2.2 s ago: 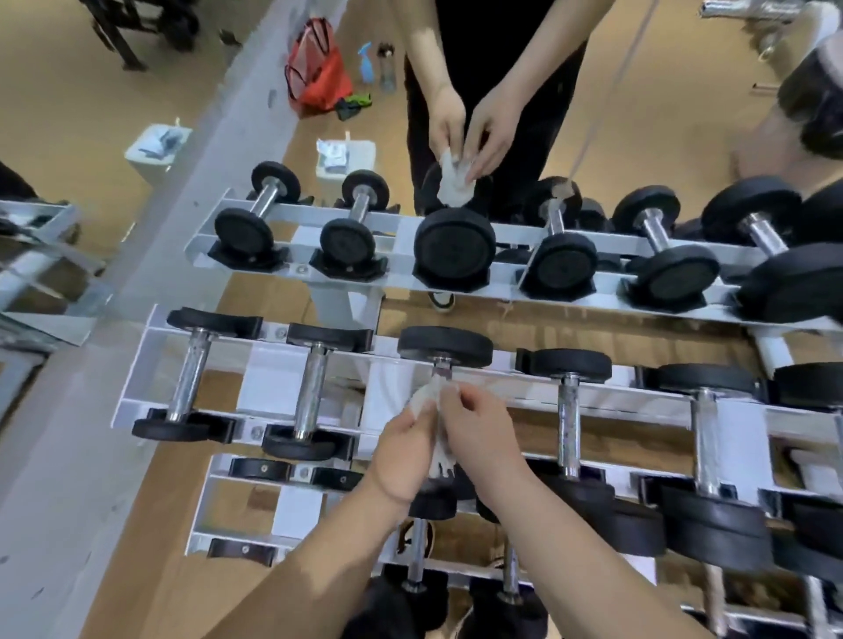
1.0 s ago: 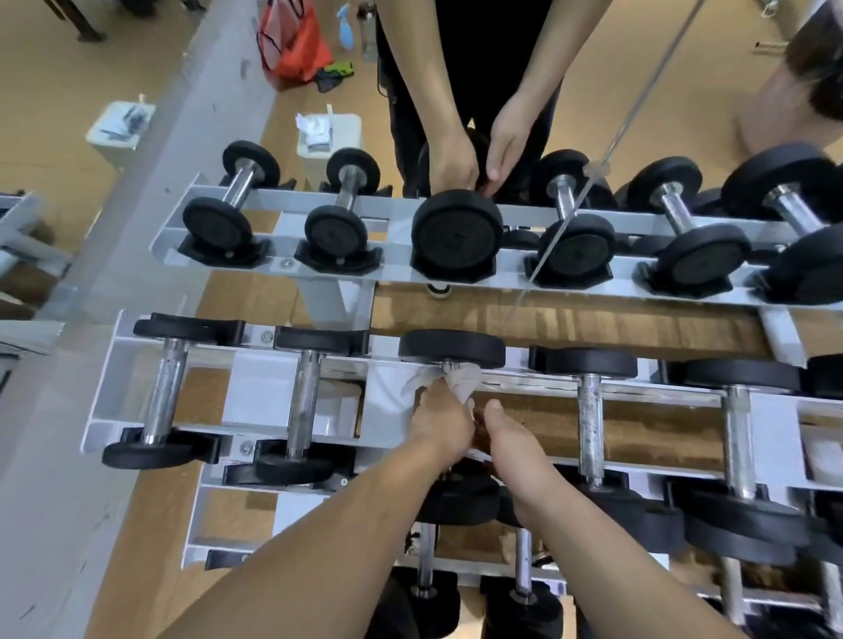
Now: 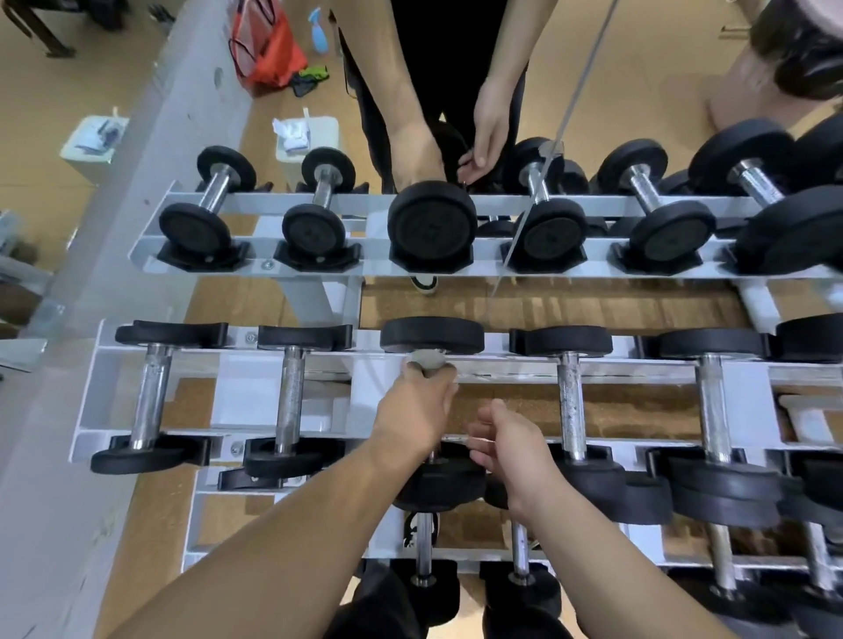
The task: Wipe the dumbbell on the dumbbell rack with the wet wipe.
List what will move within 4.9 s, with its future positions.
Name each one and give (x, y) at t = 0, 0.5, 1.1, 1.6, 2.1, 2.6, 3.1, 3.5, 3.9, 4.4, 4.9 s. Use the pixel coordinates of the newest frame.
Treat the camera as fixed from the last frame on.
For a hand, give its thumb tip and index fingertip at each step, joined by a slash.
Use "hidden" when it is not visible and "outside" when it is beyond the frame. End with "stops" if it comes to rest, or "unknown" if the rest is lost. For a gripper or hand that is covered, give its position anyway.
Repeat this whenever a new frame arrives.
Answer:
white wet wipe: (427, 362) (453, 423) (438, 412) (440, 399) (437, 399) (457, 386) (451, 415) (556, 374) (599, 389) (597, 407) (590, 379)
left hand: (450, 384)/(447, 380) (445, 422)/(447, 435) (422, 414)/(440, 407) (426, 394)/(448, 400) (426, 399)/(434, 384) (438, 405)/(453, 389) (426, 441)/(454, 435) (549, 367)/(551, 366) (601, 406)/(599, 398) (595, 428)/(600, 426) (581, 378)/(579, 384)
right hand: (494, 401)/(472, 415) (483, 421)/(466, 426) (477, 417)/(461, 421) (442, 432)/(424, 417) (468, 416)/(454, 420) (485, 424)/(469, 422) (508, 426)/(492, 427) (612, 414)/(601, 415) (628, 424)/(614, 425) (639, 428)/(623, 430) (634, 422)/(622, 423)

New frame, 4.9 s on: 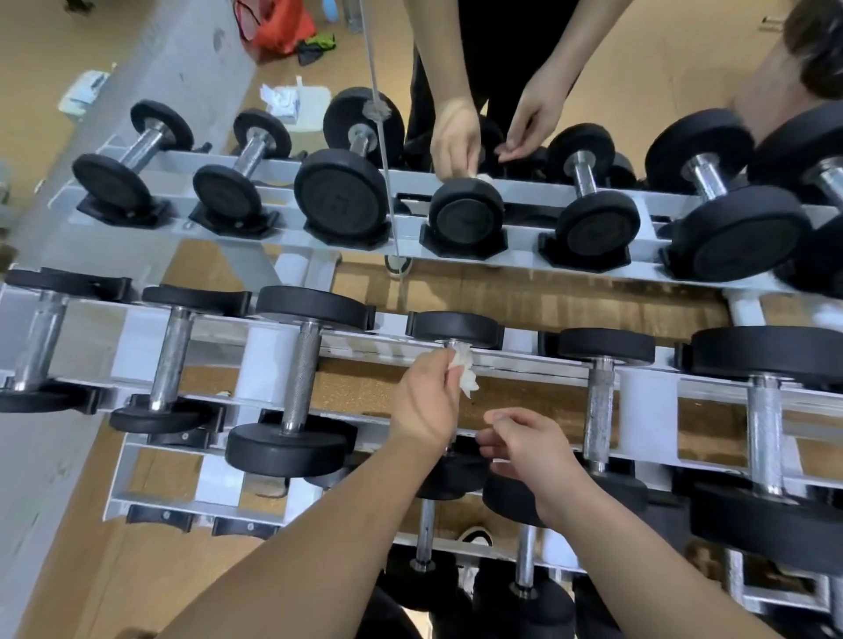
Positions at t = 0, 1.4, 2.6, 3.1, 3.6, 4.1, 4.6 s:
white wet wipe: (462, 369) (463, 361) (417, 386) (427, 373) (444, 412) (445, 421) (527, 430)
left hand: (451, 367)/(451, 373) (480, 376)/(463, 386) (399, 385)/(416, 391) (403, 367)/(414, 380) (431, 410)/(446, 425) (423, 415)/(429, 437) (526, 443)/(533, 458)
right hand: (494, 417)/(483, 417) (488, 415)/(479, 416) (421, 398)/(439, 403) (436, 426)/(434, 402) (441, 418)/(452, 405) (481, 433)/(478, 411) (531, 452)/(510, 442)

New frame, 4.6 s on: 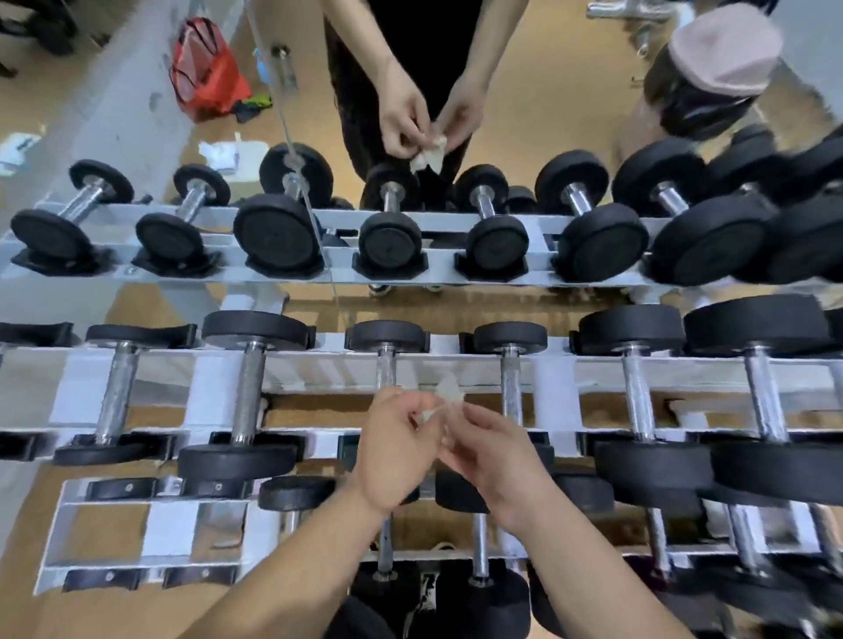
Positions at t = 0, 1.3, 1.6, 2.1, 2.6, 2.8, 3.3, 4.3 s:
white wet wipe: (444, 401) (517, 417) (524, 370) (532, 379) (529, 379) (520, 401) (514, 390) (510, 423)
left hand: (444, 411)/(450, 422) (475, 433)/(478, 422) (473, 422)/(473, 410) (542, 389)/(532, 390) (531, 402)/(518, 375) (509, 452)/(512, 425) (506, 405)/(504, 410) (504, 428)/(507, 450)
right hand: (447, 417)/(432, 414) (524, 419)/(532, 437) (530, 357)/(535, 377) (559, 371)/(532, 389) (544, 385)/(526, 396) (544, 386)/(526, 398) (544, 381)/(522, 393) (553, 375)/(520, 395)

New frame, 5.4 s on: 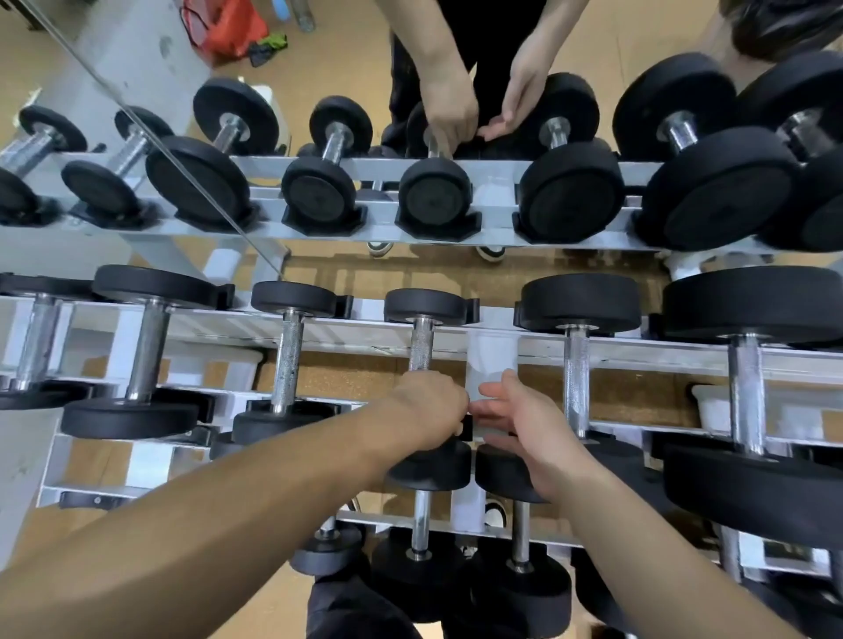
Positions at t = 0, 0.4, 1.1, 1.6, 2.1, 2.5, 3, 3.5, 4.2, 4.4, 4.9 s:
white wet wipe: (435, 408) (445, 410) (438, 364) (430, 406) (564, 452) (617, 363) (614, 394) (601, 418) (588, 408) (566, 342) (577, 399)
left hand: (444, 418)/(441, 414) (425, 405)/(441, 407) (408, 362)/(425, 367) (401, 396)/(422, 412) (552, 437)/(553, 445) (590, 375)/(599, 369) (601, 395)/(606, 385) (580, 422)/(595, 429) (565, 391)/(576, 400) (561, 336)/(564, 344) (555, 399)/(577, 408)
right hand: (507, 373)/(476, 390) (488, 390)/(466, 403) (455, 391)/(440, 407) (461, 386)/(434, 396) (596, 451)/(598, 447) (645, 399)/(632, 396) (623, 420)/(618, 412) (617, 413)/(606, 415) (621, 400)/(605, 399) (618, 389)/(599, 382) (608, 389)/(596, 378)

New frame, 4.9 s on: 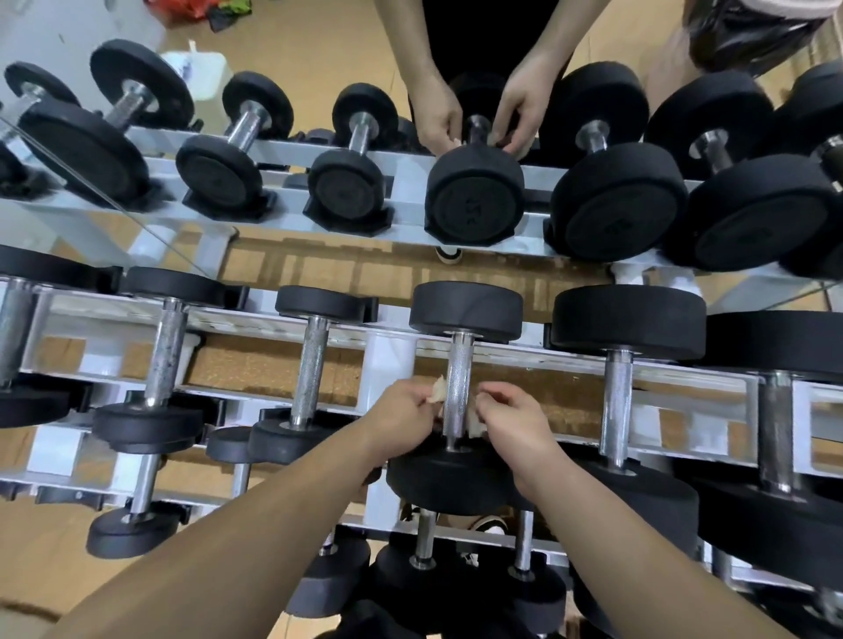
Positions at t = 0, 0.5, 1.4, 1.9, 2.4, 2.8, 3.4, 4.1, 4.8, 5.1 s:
white wet wipe: (454, 406) (485, 386) (506, 401) (519, 410) (681, 384) (652, 442) (648, 394) (634, 414) (626, 415) (628, 393)
left hand: (435, 405)/(455, 415) (467, 390)/(463, 378) (459, 413)/(459, 403) (509, 406)/(501, 418) (649, 389)/(668, 374) (638, 450)/(640, 455) (630, 412)/(642, 411) (599, 428)/(612, 436) (606, 398)/(629, 409) (616, 370)/(629, 377)
right hand: (480, 398)/(475, 385) (498, 399)/(486, 396) (536, 404)/(524, 403) (571, 405)/(547, 404) (653, 446)/(642, 440) (664, 457)/(647, 476) (657, 443)/(662, 471) (660, 435)/(649, 457) (664, 444)/(653, 465) (663, 441)/(653, 459)

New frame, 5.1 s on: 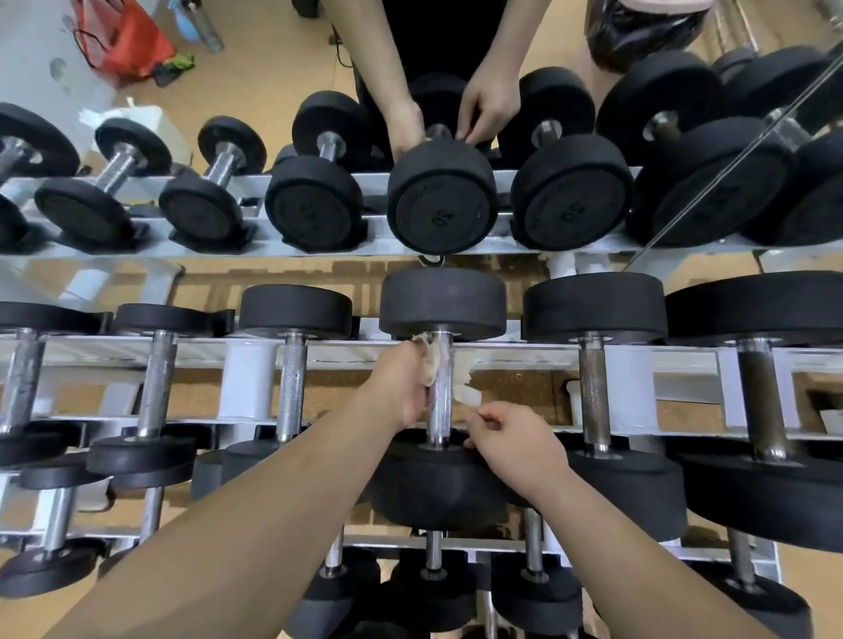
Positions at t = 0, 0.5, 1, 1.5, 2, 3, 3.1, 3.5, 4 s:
white wet wipe: (448, 373) (458, 340) (493, 424) (578, 345) (590, 416) (589, 381) (590, 385) (579, 365) hidden
left hand: (433, 352)/(450, 358) (438, 358)/(446, 359) (488, 422)/(473, 426) (569, 351)/(574, 361) (581, 407)/(589, 420) (584, 386)/(603, 384) (586, 392)/(605, 380) (576, 372)/(596, 359) (590, 390)/(612, 386)
right hand: (472, 415)/(470, 434) (476, 415)/(475, 439) (521, 416)/(505, 427) (621, 418)/(614, 423) (639, 418)/(623, 428) (640, 422)/(623, 419) (643, 426)/(624, 421) (645, 423)/(624, 410) (654, 415)/(640, 422)

